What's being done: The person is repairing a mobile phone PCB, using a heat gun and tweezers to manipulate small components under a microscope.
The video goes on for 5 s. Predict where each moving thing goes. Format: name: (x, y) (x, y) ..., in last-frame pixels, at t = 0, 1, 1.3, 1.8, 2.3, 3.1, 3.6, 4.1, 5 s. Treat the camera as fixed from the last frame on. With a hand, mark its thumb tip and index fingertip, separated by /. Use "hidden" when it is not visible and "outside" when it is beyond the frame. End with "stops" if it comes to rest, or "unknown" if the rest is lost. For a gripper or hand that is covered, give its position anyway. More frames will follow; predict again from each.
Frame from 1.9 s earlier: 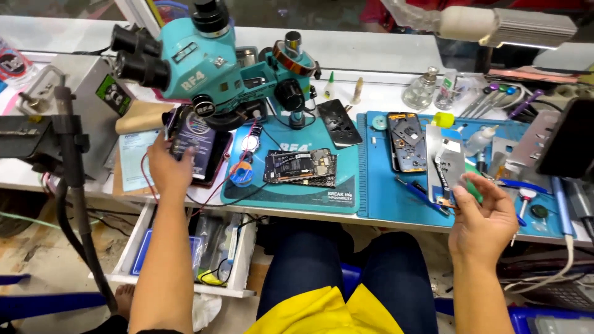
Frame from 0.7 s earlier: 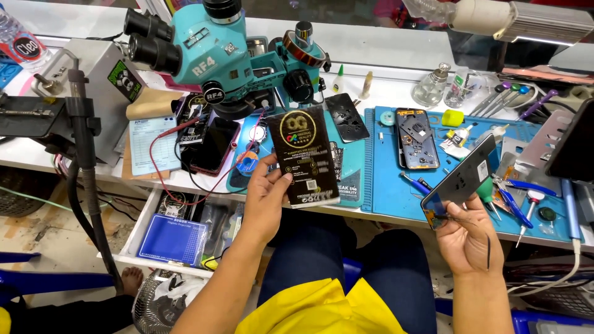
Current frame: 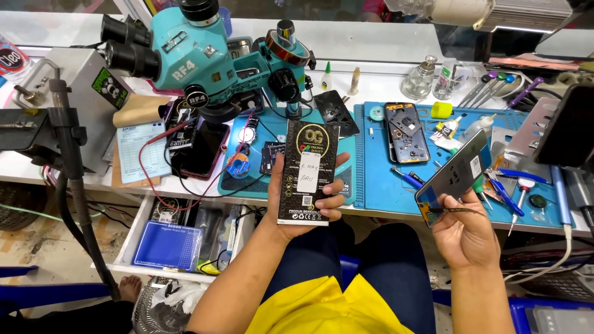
phone display panel: (453, 177) (469, 171) (438, 169) (399, 186) hidden hidden hidden hidden hidden
black OG screen package with white label: (308, 173) (361, 233) (365, 234) (358, 230) (362, 230) (191, 139) stops
teal stereo microscope: (190, 51) (190, 51) (190, 51) (190, 51) (190, 51) (190, 51) (195, 60) (308, 85) (308, 85)
opened phone chassis with battery: (272, 156) (272, 156) (272, 156) (272, 156) (272, 156) (272, 156) (272, 156) (272, 156) (304, 168)
left hand: (280, 154)/(347, 157) (359, 210)/(399, 229) (367, 212)/(410, 232) (349, 205)/(401, 228) (348, 212)/(382, 231) (168, 122)/(159, 107) (69, 79)/(127, 32) (252, 209)/(233, 130) (303, 183)/(287, 159)
right hand: (447, 202)/(456, 172) (469, 167)/(470, 166) (436, 167)/(444, 163) (407, 195)/(408, 183) (381, 214)/(383, 184) (365, 212)/(364, 189) (334, 218)/(332, 199) (333, 215)/(334, 201) (346, 218)/(345, 203)

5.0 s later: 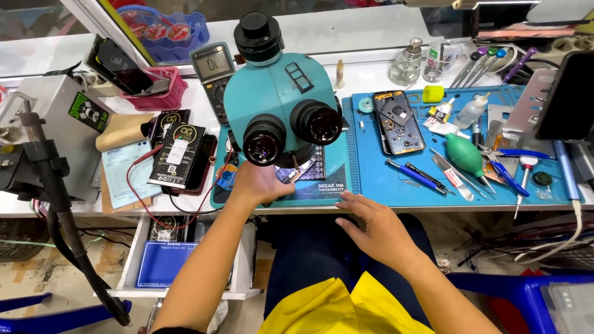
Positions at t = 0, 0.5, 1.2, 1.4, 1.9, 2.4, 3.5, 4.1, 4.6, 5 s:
opened phone chassis with battery: (295, 173) (358, 210) (385, 205) (391, 206) (395, 207) (393, 197) (391, 172) (391, 183) (386, 186) (389, 192)
phone motherboard: hidden (362, 182) (389, 181) (396, 181) (399, 181) (395, 171) (391, 151) (389, 157) (386, 160) (388, 166)
left hand: (295, 189)/(277, 166) (357, 201)/(351, 192) (398, 210)/(380, 190) (398, 212)/(385, 193) (406, 214)/(391, 190) (406, 202)/(387, 182) (402, 174)/(384, 160) (395, 180)/(386, 168) (388, 187)/(380, 173) (390, 188)/(386, 175)
right hand: (340, 223)/(337, 207) (393, 192)/(397, 171) (413, 183)/(414, 161) (422, 181)/(420, 164) (427, 184)/(424, 180) (419, 189)/(421, 181) (406, 173)/(408, 162) (401, 181)/(397, 170) (393, 188)/(388, 176) (392, 193)/(394, 184)

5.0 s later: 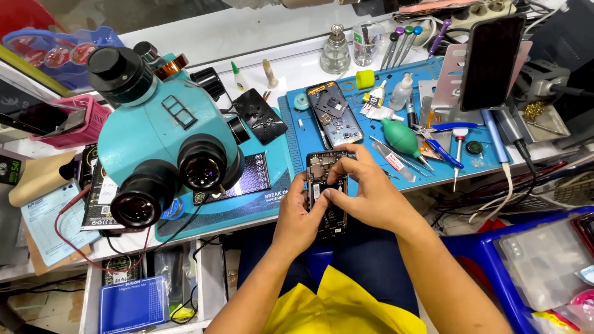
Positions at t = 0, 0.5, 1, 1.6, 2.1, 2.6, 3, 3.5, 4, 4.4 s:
opened phone chassis with battery: (327, 193) (323, 195) (324, 194) (329, 197) (328, 199) (331, 201) (328, 201) (257, 226) (246, 183) (244, 186)
phone motherboard: (322, 166) (322, 167) (323, 166) (331, 171) (330, 170) (333, 171) (334, 168) (347, 148) (345, 159) (334, 163)
left hand: (326, 189)/(323, 174) (331, 186)/(320, 171) (333, 184)/(320, 171) (335, 194)/(324, 178) (335, 191)/(325, 176) (340, 197)/(331, 180) (338, 194)/(325, 175) (282, 249)/(244, 208) (240, 197)/(229, 184) (240, 196)/(220, 184)
right hand: (328, 195)/(328, 185) (347, 170)/(345, 159) (349, 170)/(345, 160) (348, 177)/(355, 167) (349, 171)/(351, 167) (352, 167)/(350, 157) (354, 162)/(351, 152) (364, 154)/(366, 145) (365, 163)/(365, 154) (351, 167)/(351, 159)

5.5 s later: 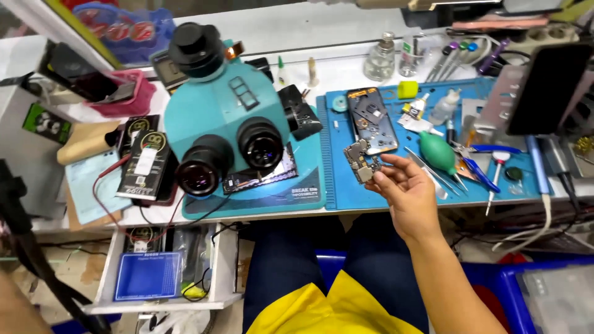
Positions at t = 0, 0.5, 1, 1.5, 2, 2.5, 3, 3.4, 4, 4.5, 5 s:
phone motherboard: (363, 161) (380, 160) (419, 157) (441, 174) (411, 169) (365, 186) (364, 187) (361, 195) (371, 181) (372, 187) (374, 199)
grey PCB holder clamp: hidden hidden (223, 276) (369, 198) (377, 188) stops
right hand: (378, 175)/(385, 157) (397, 175)/(403, 157) (430, 175)/(439, 156) (453, 191)/(464, 172) (428, 187)/(446, 167) (374, 200)/(386, 190) (370, 204)/(391, 181) (363, 215)/(380, 175) (371, 207)/(420, 155) (371, 213)/(417, 161) (375, 222)/(394, 168)

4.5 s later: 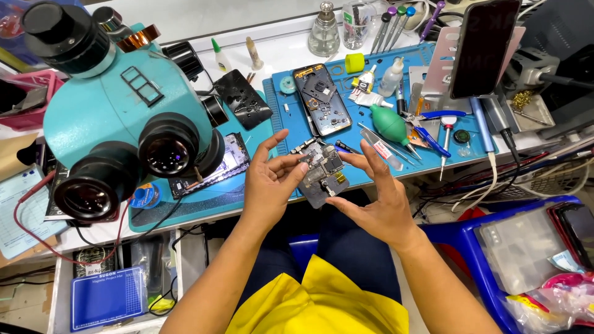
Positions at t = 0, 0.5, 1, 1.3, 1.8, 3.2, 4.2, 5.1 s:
opened phone chassis with battery: (212, 168) (212, 168) (212, 168) (212, 168) (212, 168) (204, 150) (195, 157) (195, 157)
phone motherboard: (326, 172) (329, 184) (357, 166) (355, 151) (364, 137) (405, 144) (367, 137) (388, 143)
grey PCB holder clamp: (316, 181) (316, 181) (320, 174) (327, 175) (328, 177) (314, 174) (317, 190) (332, 178)
left hand: (304, 167)/(285, 132) (326, 169)/(306, 110) (322, 163)/(299, 146) (317, 162)/(309, 146) (327, 156)/(314, 140) (206, 166)/(198, 124) (313, 214)/(311, 213) (316, 205)/(306, 155)
right hand: (328, 199)/(364, 140) (334, 207)/(343, 149) (353, 189)/(380, 140) (354, 167)/(372, 140) (361, 154)/(379, 122) (400, 168)/(414, 130) (366, 149)/(373, 123) (387, 158)/(395, 128)

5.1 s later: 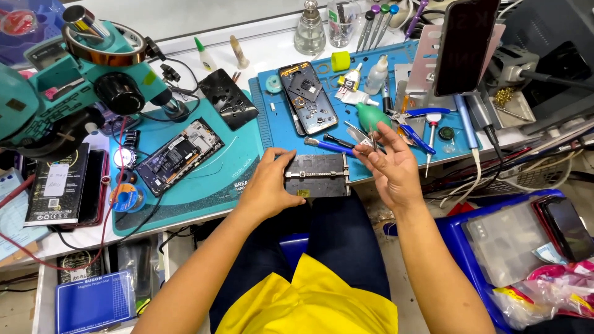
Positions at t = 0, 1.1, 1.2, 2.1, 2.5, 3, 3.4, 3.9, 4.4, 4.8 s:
phone motherboard: (373, 140) (340, 168) (337, 169) (325, 168) (327, 168) (330, 167) stops
left hand: (302, 203)/(292, 154) (311, 196)/(315, 132) (319, 197)/(325, 126) (314, 196)/(317, 123) (316, 192)/(321, 124) (317, 190)/(327, 122) (318, 186)/(327, 119) (318, 187)/(330, 118) stops
right hand: (371, 155)/(380, 125) (340, 189)/(358, 132) (336, 193)/(351, 133) (346, 161)/(344, 156) (355, 159)/(349, 152) (358, 186)/(348, 178) (359, 178)/(347, 156) (356, 184)/(348, 173) (347, 158)/(342, 153) (350, 161)/(345, 154)

